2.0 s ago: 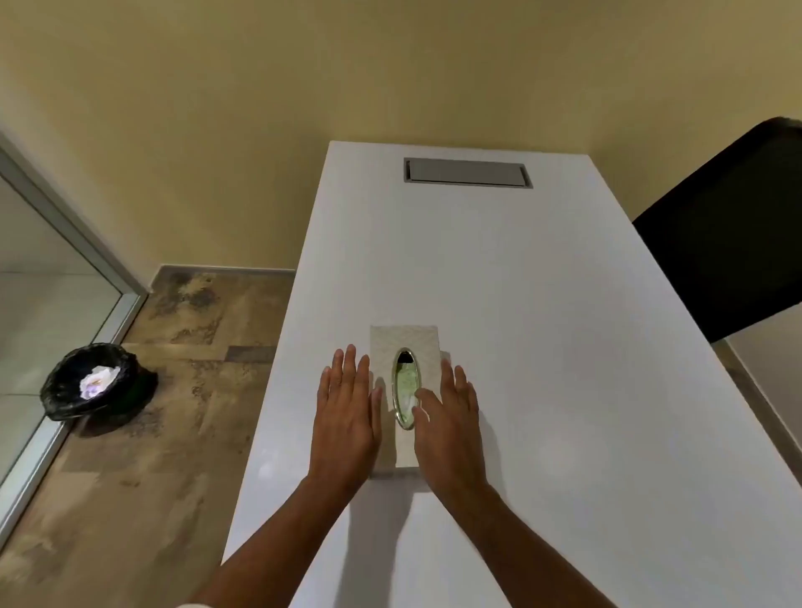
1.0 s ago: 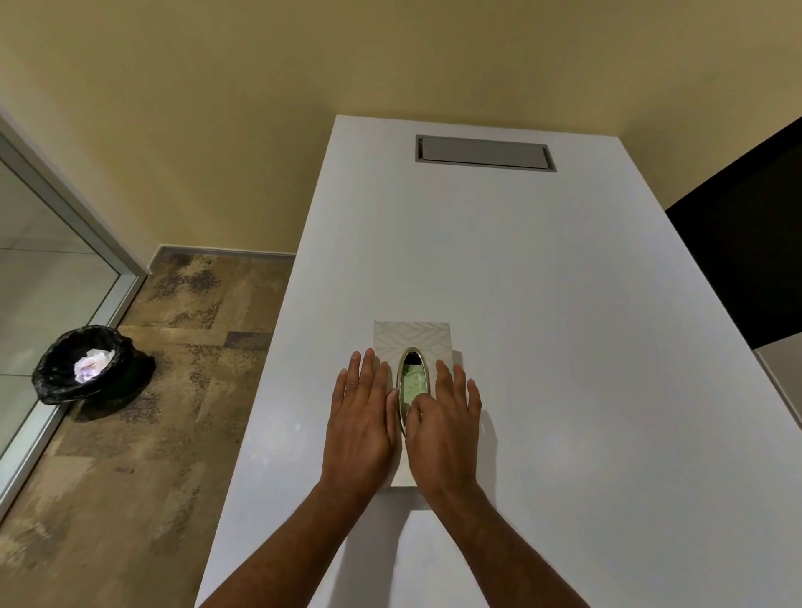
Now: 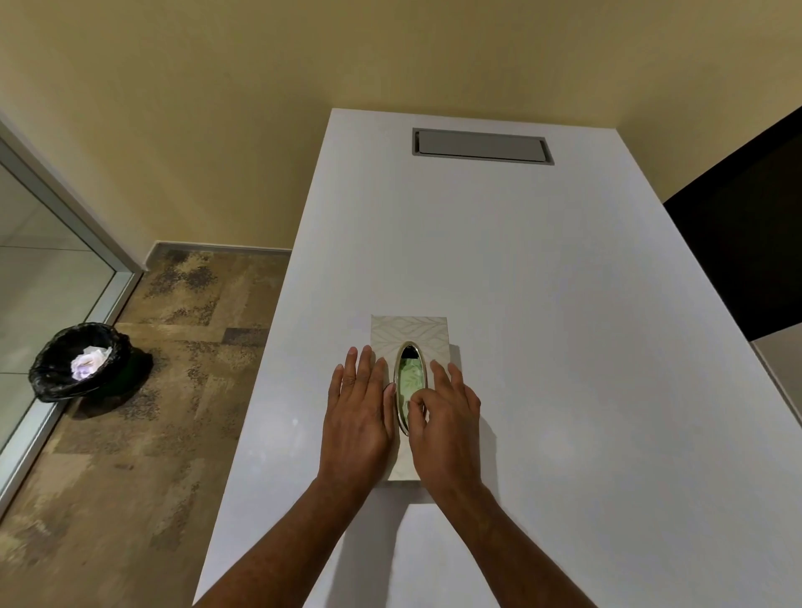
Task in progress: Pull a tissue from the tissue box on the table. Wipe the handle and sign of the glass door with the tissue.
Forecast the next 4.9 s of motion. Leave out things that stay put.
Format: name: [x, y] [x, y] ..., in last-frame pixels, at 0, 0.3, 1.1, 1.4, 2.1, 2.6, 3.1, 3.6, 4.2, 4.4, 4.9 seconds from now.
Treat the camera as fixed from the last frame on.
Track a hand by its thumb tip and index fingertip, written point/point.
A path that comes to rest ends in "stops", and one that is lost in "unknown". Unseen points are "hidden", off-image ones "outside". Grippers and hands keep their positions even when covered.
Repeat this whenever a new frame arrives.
white tissue: hidden hidden [412, 407] [412, 405] [417, 399] [414, 406] [420, 379] [430, 363] [213, 385] outside hidden
left hand: [388, 388]/[379, 358] [388, 388]/[380, 358] [389, 389]/[379, 358] [387, 388]/[379, 358] [390, 390]/[380, 359] [389, 389]/[380, 359] [392, 386]/[383, 355] [394, 395]/[379, 340] [59, 434]/[20, 334] outside unknown
right hand: [414, 403]/[411, 412] [412, 404]/[410, 411] [416, 395]/[423, 392] [417, 396]/[423, 394] [400, 399]/[420, 388] [418, 400]/[423, 400] [442, 368]/[436, 376] [451, 367]/[444, 359] [245, 365]/[250, 368] outside unknown

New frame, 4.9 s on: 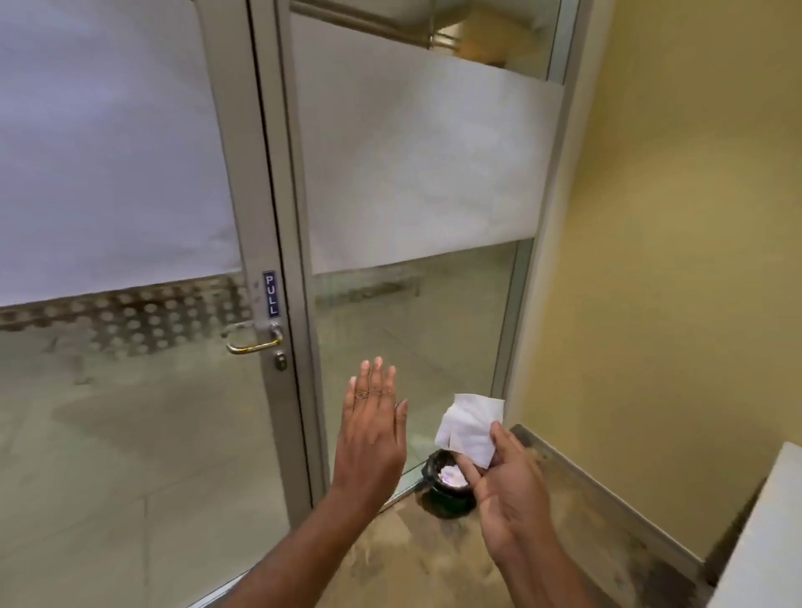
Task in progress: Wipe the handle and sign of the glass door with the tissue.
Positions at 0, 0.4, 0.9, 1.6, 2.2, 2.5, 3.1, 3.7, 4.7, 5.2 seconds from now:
white tissue: [470, 426] [365, 360] [313, 318] [298, 297] [297, 276] [273, 256] [259, 288] [259, 299] [257, 283] [256, 286]
left hand: [401, 402]/[388, 365] [303, 344]/[288, 315] [250, 296]/[232, 273] [231, 272]/[212, 252] [226, 265]/[209, 244] stops
right hand: [487, 430]/[479, 423] [378, 359]/[369, 353] [324, 318]/[318, 311] [308, 294]/[299, 292] [306, 279]/[305, 273] [274, 273]/[276, 259] [260, 310]/[252, 290] [269, 320]/[258, 301] [262, 310]/[253, 285] [263, 314]/[254, 287]

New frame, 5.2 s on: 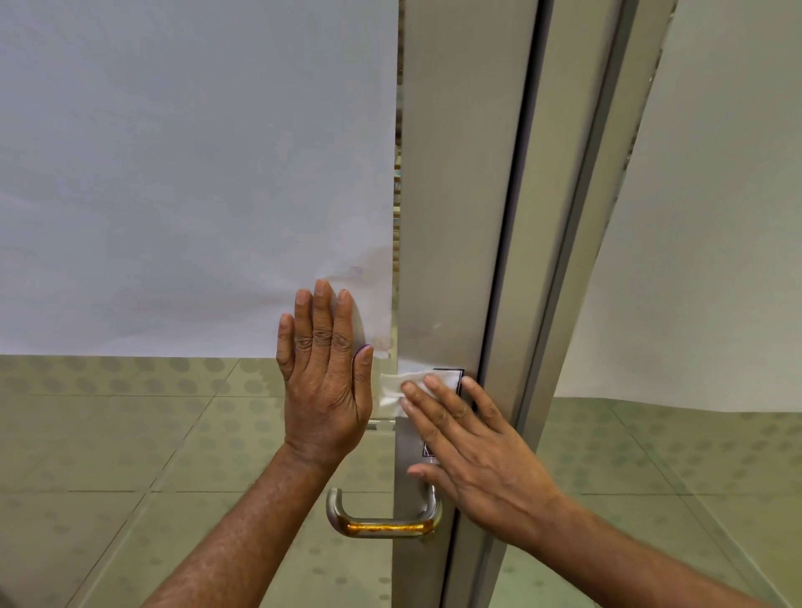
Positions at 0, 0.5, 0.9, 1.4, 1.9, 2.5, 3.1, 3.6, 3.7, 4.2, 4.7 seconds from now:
white tissue: [416, 387] [421, 399] [413, 428] [406, 414] [411, 414] [411, 422] [410, 389] [409, 396] [409, 400] [423, 378] [421, 408]
right hand: [412, 462]/[410, 391] [416, 473]/[417, 400] [421, 500]/[411, 433] [402, 489]/[388, 429] [409, 490]/[395, 426] [424, 485]/[409, 424] [437, 407]/[417, 388] [428, 413]/[410, 397] [432, 418]/[408, 397] [453, 414]/[422, 383] [430, 436]/[408, 416]

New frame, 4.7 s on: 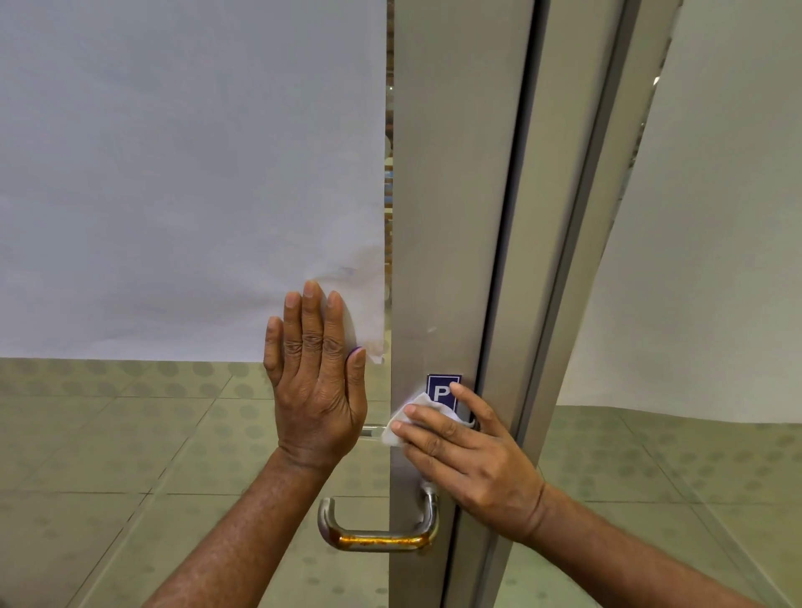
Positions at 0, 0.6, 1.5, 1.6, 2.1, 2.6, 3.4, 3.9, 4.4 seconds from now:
white tissue: [417, 415] [422, 407] [418, 443] [422, 433] [421, 402] [417, 467] [409, 541] [389, 530] hidden
right hand: [426, 444]/[403, 423] [438, 460]/[400, 421] [417, 519]/[393, 461] [417, 503]/[394, 448] [450, 445]/[406, 416] [453, 544]/[407, 493] [443, 562]/[407, 527] [398, 566]/[374, 535] [301, 592]/[304, 539]

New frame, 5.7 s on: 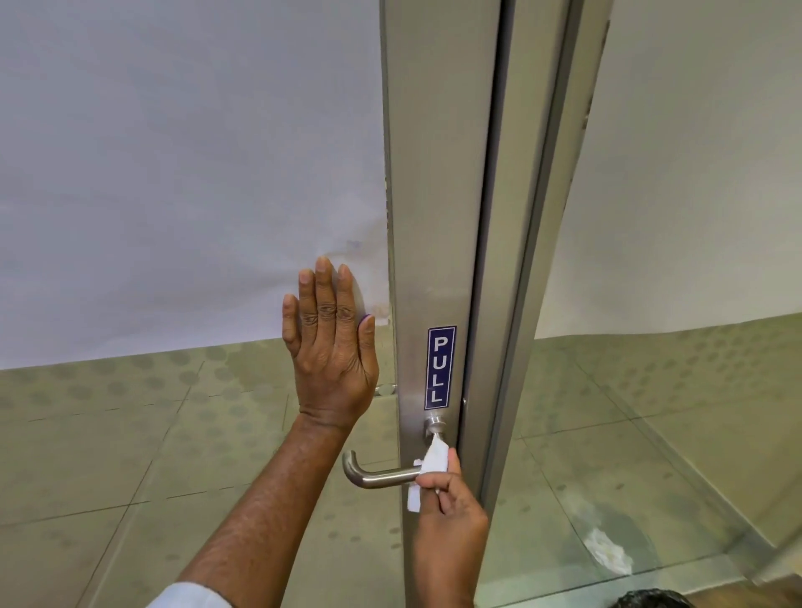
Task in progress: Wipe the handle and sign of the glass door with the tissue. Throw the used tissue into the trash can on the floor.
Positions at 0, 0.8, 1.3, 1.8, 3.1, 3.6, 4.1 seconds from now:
white tissue: [430, 468] [464, 550] outside outside outside outside outside
left hand: [357, 312]/[331, 267] [463, 507]/[478, 503] outside outside outside outside outside
right hand: [418, 491]/[411, 494] [474, 575]/[486, 492] outside outside outside outside outside

